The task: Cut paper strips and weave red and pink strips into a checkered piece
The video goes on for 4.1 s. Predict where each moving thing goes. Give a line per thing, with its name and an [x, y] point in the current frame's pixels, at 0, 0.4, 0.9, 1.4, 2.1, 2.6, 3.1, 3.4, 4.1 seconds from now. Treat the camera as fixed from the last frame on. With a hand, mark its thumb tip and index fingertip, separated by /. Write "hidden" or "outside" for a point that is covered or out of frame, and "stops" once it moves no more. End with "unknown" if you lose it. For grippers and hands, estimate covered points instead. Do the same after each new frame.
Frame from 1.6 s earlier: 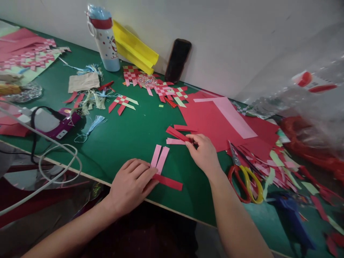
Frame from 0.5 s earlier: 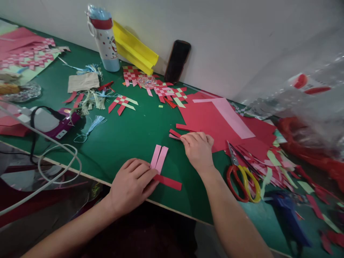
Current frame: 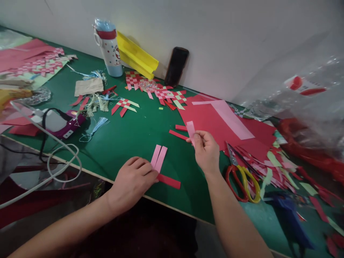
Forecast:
folded pink paper strip: [191, 132] [191, 141] [190, 169] [181, 171] [181, 169] [181, 167] [181, 170] [181, 172] [163, 167]
right hand: [195, 134]/[192, 135] [194, 143]/[193, 135] [192, 170]/[191, 174] [181, 168]/[182, 172] [184, 166]/[187, 156] [180, 175]/[182, 175] [184, 156]/[182, 149] [183, 156]/[182, 158] [178, 172]/[174, 171]

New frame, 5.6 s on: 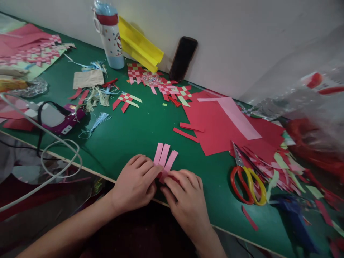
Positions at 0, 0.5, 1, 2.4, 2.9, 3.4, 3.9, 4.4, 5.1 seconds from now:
folded pink paper strip: [170, 163] [170, 162] [168, 160] [170, 161] [169, 163] [169, 163] [168, 163] [168, 156] [167, 162]
left hand: [152, 179]/[162, 170] [155, 177]/[162, 174] [157, 175]/[162, 172] [161, 196]/[170, 176] [159, 202]/[171, 169] [156, 184]/[167, 166] [151, 174]/[159, 166] [150, 171]/[156, 169] [151, 178]/[158, 173]
right hand: [166, 184]/[163, 179] [170, 182]/[166, 179] [168, 180]/[164, 178] [180, 189]/[173, 182] [180, 188]/[173, 183] [180, 188]/[173, 183] [173, 183]/[170, 175] [161, 174]/[160, 168] [170, 187]/[166, 175]

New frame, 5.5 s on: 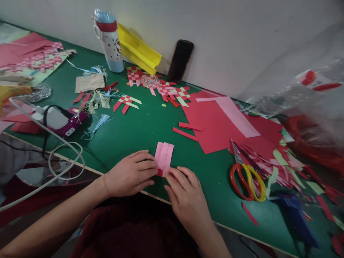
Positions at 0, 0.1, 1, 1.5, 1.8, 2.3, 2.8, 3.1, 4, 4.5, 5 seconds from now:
pink and red woven paper piece: [163, 160] [164, 160] [163, 183] [171, 171] [170, 168] [166, 171] [165, 171] [165, 171] [184, 138] [168, 155] [168, 159]
folded pink paper strip: [168, 160] [169, 160] [168, 183] hidden hidden hidden hidden hidden hidden [174, 155] [174, 160]
left hand: [154, 182]/[160, 173] [153, 182]/[160, 173] [152, 199]/[163, 196] [174, 177]/[174, 176] [176, 168]/[172, 171] [174, 167]/[169, 169] [176, 165]/[169, 168] [177, 165]/[171, 170] [178, 136]/[178, 138] [162, 167]/[164, 169] [162, 190]/[163, 171]
right hand: [169, 184]/[165, 174] [168, 183]/[164, 174] [175, 206]/[165, 202] [181, 174]/[178, 174] [185, 166]/[181, 165] [184, 166]/[182, 156] [178, 160]/[175, 160] [180, 159]/[177, 163] [187, 143]/[184, 143] [171, 170]/[168, 171] [178, 177]/[172, 172]

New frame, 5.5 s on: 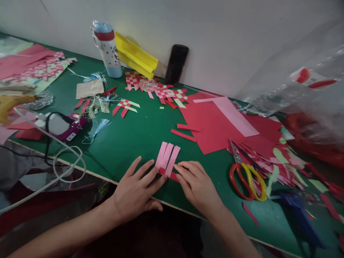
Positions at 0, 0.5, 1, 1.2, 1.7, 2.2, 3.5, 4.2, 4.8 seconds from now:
folded pink paper strip: [173, 161] [171, 161] [172, 153] [172, 155] [172, 161] [173, 161] [172, 161] [172, 160] [174, 153]
folded red paper strip: [183, 135] [183, 135] [183, 135] [183, 135] [185, 136] [183, 138] [186, 147] [185, 142] [185, 142]
left hand: [165, 210]/[167, 178] [164, 209]/[167, 177] [165, 207]/[166, 177] [165, 205]/[167, 177] [164, 206]/[168, 176] [164, 199]/[169, 175] [164, 201]/[168, 177] [164, 200]/[168, 175] [162, 197]/[165, 179]
right hand: [178, 175]/[172, 168] [176, 172]/[170, 167] [163, 184]/[159, 167] [167, 171]/[161, 156] [193, 142]/[189, 137] [191, 142]/[188, 140] [197, 149]/[195, 148] [198, 144]/[195, 139] [161, 161]/[167, 175]

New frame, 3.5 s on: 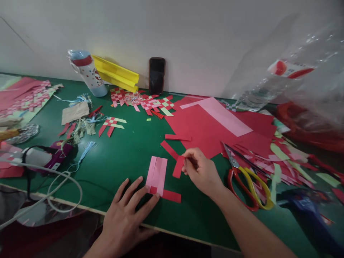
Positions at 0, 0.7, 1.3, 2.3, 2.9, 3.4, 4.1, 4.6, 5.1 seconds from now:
pink and red woven paper piece: [157, 179] [157, 178] [157, 172] [158, 179] [156, 179] [156, 179] [157, 179] [156, 178] [150, 184]
folded pink paper strip: [162, 177] [162, 176] [162, 169] [163, 177] [161, 177] [162, 177] [162, 177] [162, 176] [156, 182]
folded red paper strip: [176, 158] [175, 152] [175, 152] [175, 152] [175, 152] [175, 152] [175, 153] [187, 151] [173, 194]
left hand: [159, 226]/[159, 196] [158, 224]/[158, 194] [156, 221]/[157, 199] [158, 230]/[159, 196] [158, 229]/[159, 196] [158, 229]/[158, 196] [158, 230]/[158, 196] [158, 231]/[159, 196] [154, 241]/[152, 210]
right hand: [186, 160]/[184, 159] [184, 155]/[182, 150] [145, 183]/[154, 198] [199, 183]/[198, 181] [219, 197]/[213, 210] [216, 191]/[224, 184] [181, 163]/[178, 153] [187, 159]/[190, 146] [169, 216]/[172, 197]

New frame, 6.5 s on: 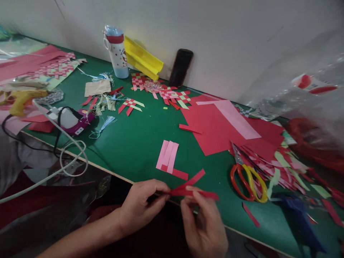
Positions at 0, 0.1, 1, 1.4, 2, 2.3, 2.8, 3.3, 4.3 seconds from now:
folded red paper strip: [189, 189] [187, 188] [189, 178] [189, 177] [183, 145] [178, 150] [185, 149] [183, 147] [186, 137]
left hand: [165, 194]/[169, 194] [165, 193]/[169, 193] [162, 186]/[167, 173] [168, 197]/[169, 172] [164, 196]/[168, 173] [164, 193]/[168, 173] stops
right hand: [188, 206]/[193, 192] [192, 202]/[200, 190] [195, 181]/[192, 180] [196, 181]/[194, 180] [188, 147]/[186, 148] [182, 149]/[181, 152] [188, 146]/[188, 148] [187, 146]/[186, 146] [186, 141]/[184, 136]

